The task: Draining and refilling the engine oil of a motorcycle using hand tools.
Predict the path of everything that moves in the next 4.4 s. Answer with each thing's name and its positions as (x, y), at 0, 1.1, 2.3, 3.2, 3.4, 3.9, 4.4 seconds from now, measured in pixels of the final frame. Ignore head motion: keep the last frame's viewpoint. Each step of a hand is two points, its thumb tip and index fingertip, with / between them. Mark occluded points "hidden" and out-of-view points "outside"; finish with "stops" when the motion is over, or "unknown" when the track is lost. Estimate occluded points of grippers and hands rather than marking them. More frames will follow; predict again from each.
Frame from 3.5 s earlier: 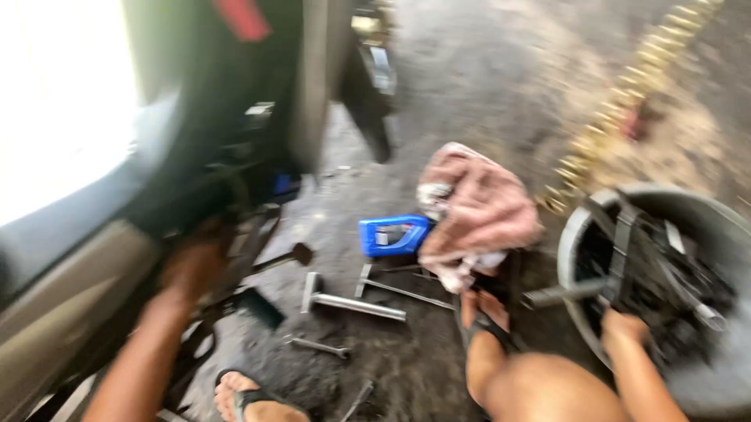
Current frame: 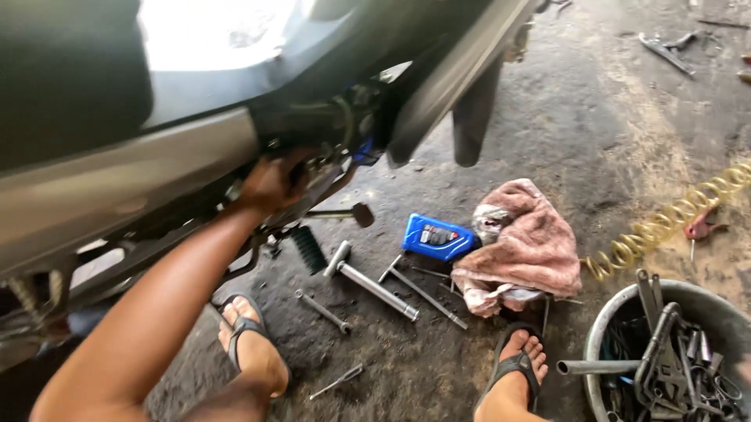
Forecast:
large combination wrench: hidden (310, 237) (319, 232) (321, 227) (321, 226) (329, 220) (354, 188)
left hand: (301, 180)/(310, 151) (302, 163)/(308, 134) (328, 247)/(333, 277) (297, 235)/(333, 244) (297, 231)/(326, 250) (316, 233)/(334, 254) (330, 264)/(333, 270)

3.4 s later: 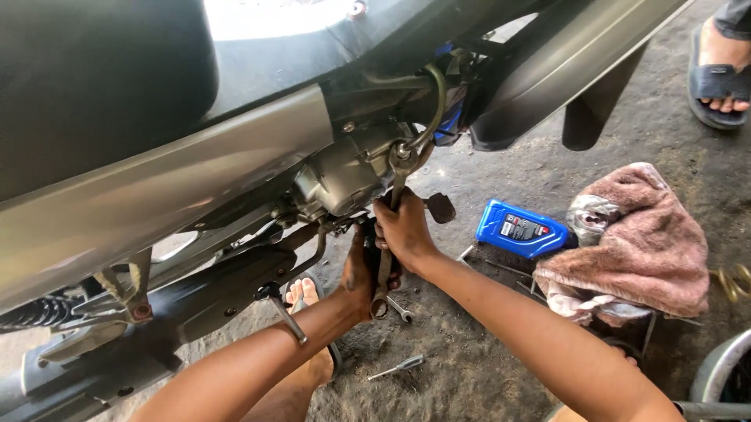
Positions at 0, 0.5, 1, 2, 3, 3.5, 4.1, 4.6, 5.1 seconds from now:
large combination wrench: (390, 231) (399, 223) (431, 184) (521, 300) (500, 298) stops
left hand: (358, 224)/(387, 249) (377, 227)/(394, 252) (387, 261)/(387, 264) (415, 158)/(400, 141) (412, 164)/(412, 147) (395, 166)/(403, 151) (419, 161)/(412, 144) (411, 165)/(418, 144) (423, 154)/(409, 147)
right hand: (371, 202)/(381, 212) (382, 198)/(388, 206) (417, 192)/(431, 195) (485, 261)/(498, 270) (563, 165)/(508, 120) (453, 156)/(438, 149) (456, 132)/(454, 133) (451, 146)/(448, 147) (452, 150)/(434, 140)

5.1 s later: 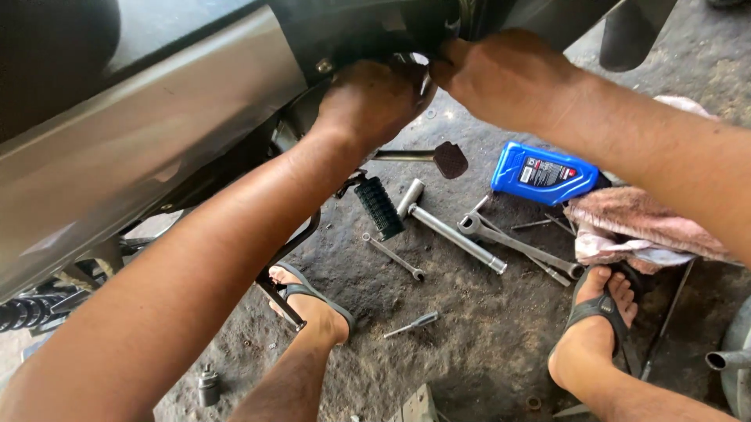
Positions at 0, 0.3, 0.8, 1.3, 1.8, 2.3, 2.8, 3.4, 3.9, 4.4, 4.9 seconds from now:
blue oil bottle: (543, 176) (543, 176) (543, 176) (528, 165) (519, 167) (486, 151) (489, 130) (514, 208) (472, 232) (467, 241) (432, 222)
black bottle cap: (602, 182) (602, 182) (602, 182) (568, 164) (534, 146) (499, 128) (495, 113) hidden hidden (396, 179) (327, 132)
left hand: (429, 85)/(411, 79) (426, 86)/(394, 86) (402, 87)/(410, 72) (404, 81)/(383, 77) (419, 76)/(403, 59) (441, 238)/(443, 215) (435, 272)/(439, 260) (465, 202)/(470, 163) (462, 224)/(441, 199) (447, 192)/(424, 169) (422, 192)/(419, 188)
right hand: (463, 76)/(441, 66) (465, 82)/(456, 75) (503, 178)/(476, 158) (546, 201)/(541, 132) (563, 193)/(547, 140) (468, 155)/(491, 119) (466, 146)/(511, 121) (513, 231)/(498, 184) (475, 262)/(437, 192) (460, 249)/(463, 193) (442, 220)/(415, 164)

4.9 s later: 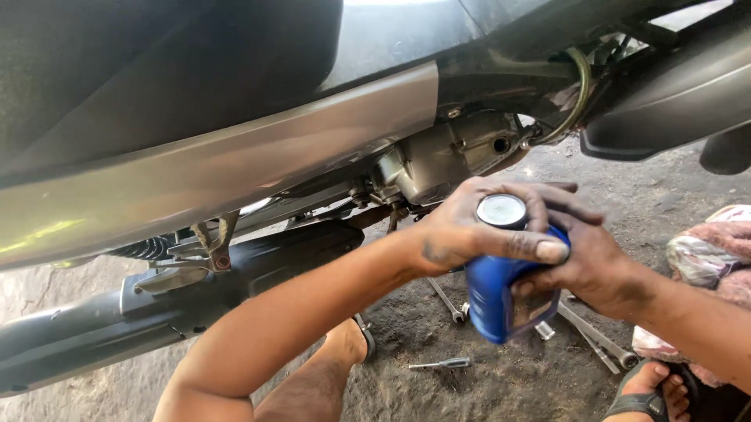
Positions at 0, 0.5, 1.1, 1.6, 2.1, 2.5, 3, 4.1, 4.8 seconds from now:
blue oil bottle: (514, 287) (532, 214) (517, 249) (510, 251) (505, 248) (505, 255) (503, 258) (510, 260) (579, 239)
black bottle cap: (501, 212) (484, 179) (500, 213) (482, 232) (472, 224) (450, 217) (453, 223) hidden hidden
left hand: (545, 273)/(534, 264) (540, 165)/(519, 174) (508, 180)/(514, 160) (491, 239)/(486, 202) (478, 245)/(480, 222) (477, 238)/(468, 238) (473, 241)/(470, 235) (490, 261)/(491, 257) (507, 289)/(506, 279)
right hand: (526, 289)/(505, 224) (495, 247)/(532, 186) (489, 268)/(525, 211) (490, 274)/(520, 215) (488, 278)/(519, 223) (490, 282)/(516, 227) (489, 282)/(500, 227) (498, 288)/(502, 230) (557, 278)/(564, 208)

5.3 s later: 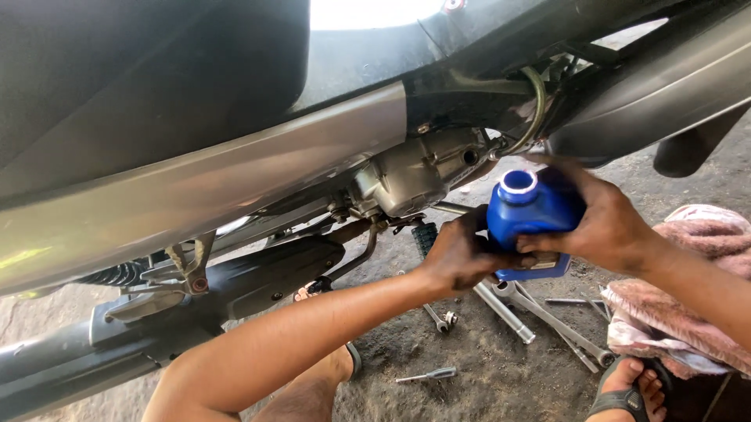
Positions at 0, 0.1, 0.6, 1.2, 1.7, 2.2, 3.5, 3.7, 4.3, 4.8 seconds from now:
blue oil bottle: (533, 223) (532, 216) (537, 204) (538, 201) (547, 202) (527, 181) (518, 176) stops
left hand: (520, 270)/(502, 227) (522, 261)/(505, 223) (530, 249)/(506, 220) (531, 243)/(510, 215) (469, 223)/(463, 187) (516, 236)/(498, 184) (515, 232)/(479, 159) stops
right hand: (524, 261)/(520, 183) (528, 250)/(536, 170) (537, 216)/(539, 159) (538, 197)/(537, 150) (543, 215)/(540, 156) (520, 206)/(541, 147) (512, 202)/(529, 140) (513, 200)/(528, 140) (515, 201)/(528, 140) (519, 201)/(528, 138)

